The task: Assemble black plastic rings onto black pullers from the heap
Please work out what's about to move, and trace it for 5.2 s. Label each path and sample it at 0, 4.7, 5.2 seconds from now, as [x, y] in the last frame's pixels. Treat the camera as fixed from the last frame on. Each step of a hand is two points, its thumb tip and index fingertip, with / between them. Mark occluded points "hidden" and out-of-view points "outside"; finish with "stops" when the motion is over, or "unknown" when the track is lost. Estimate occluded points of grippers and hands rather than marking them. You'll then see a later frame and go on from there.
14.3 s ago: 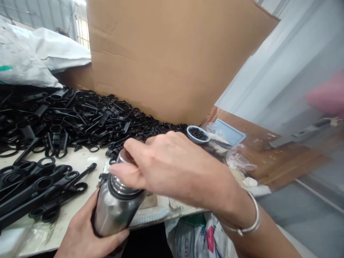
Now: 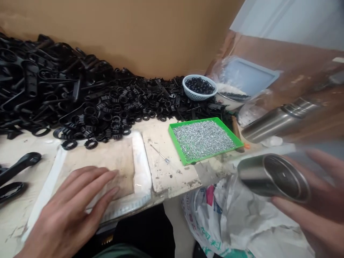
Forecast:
left hand: [112, 192]/[117, 176] [117, 197]/[122, 177] [114, 231]/[120, 207]

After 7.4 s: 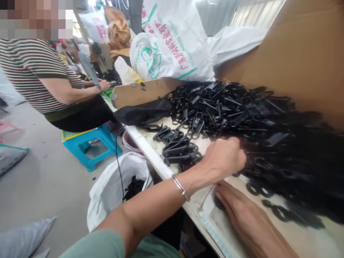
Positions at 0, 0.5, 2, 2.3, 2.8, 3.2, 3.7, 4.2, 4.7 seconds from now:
black plastic puller: hidden [249, 184] [256, 235] [262, 245] hidden hidden hidden hidden hidden
black plastic ring: [218, 200] [279, 245] hidden hidden hidden hidden hidden hidden hidden
black plastic puller: hidden [219, 163] [219, 163] [219, 163] [219, 163] [219, 163] [236, 183] [267, 220] [246, 214]
black plastic ring: hidden hidden [260, 189] [260, 189] [254, 187] [252, 185] [274, 242] [297, 221] [268, 214]
left hand: [241, 152]/[240, 151] [243, 190]/[249, 179] [269, 250]/[279, 247] [265, 252]/[278, 244] [184, 131]/[187, 123] [191, 137]/[195, 142] [221, 167]/[224, 173] [272, 235]/[288, 223] [269, 219]/[277, 213]
right hand: [223, 197]/[213, 195] [289, 248]/[275, 239] [277, 256]/[265, 235] [266, 247]/outside [257, 195]/[251, 188] [257, 194]/[251, 194] [265, 238]/[267, 234] [297, 231]/[300, 216] [272, 224]/[269, 210]

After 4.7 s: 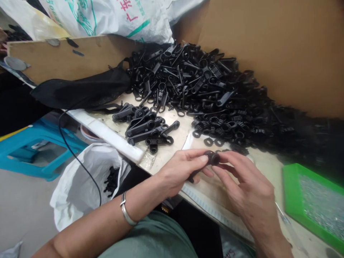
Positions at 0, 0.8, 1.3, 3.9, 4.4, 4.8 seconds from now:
black plastic puller: [201, 164] [212, 164] [201, 173] hidden hidden hidden
black plastic puller: hidden hidden hidden hidden [195, 95] [211, 146]
black plastic ring: hidden hidden hidden [221, 180] [243, 178] [260, 167]
left hand: [215, 161]/[221, 155] [211, 169]/[215, 154] [212, 178]/[217, 178] [182, 111]/[183, 117] [197, 80]/[199, 87] [213, 130]/[219, 130]
right hand: [218, 164]/[216, 155] [220, 170]/[217, 159] [210, 180]/[207, 166] [222, 186]/[216, 179] [238, 179]/[231, 169] [252, 167]/[257, 154]

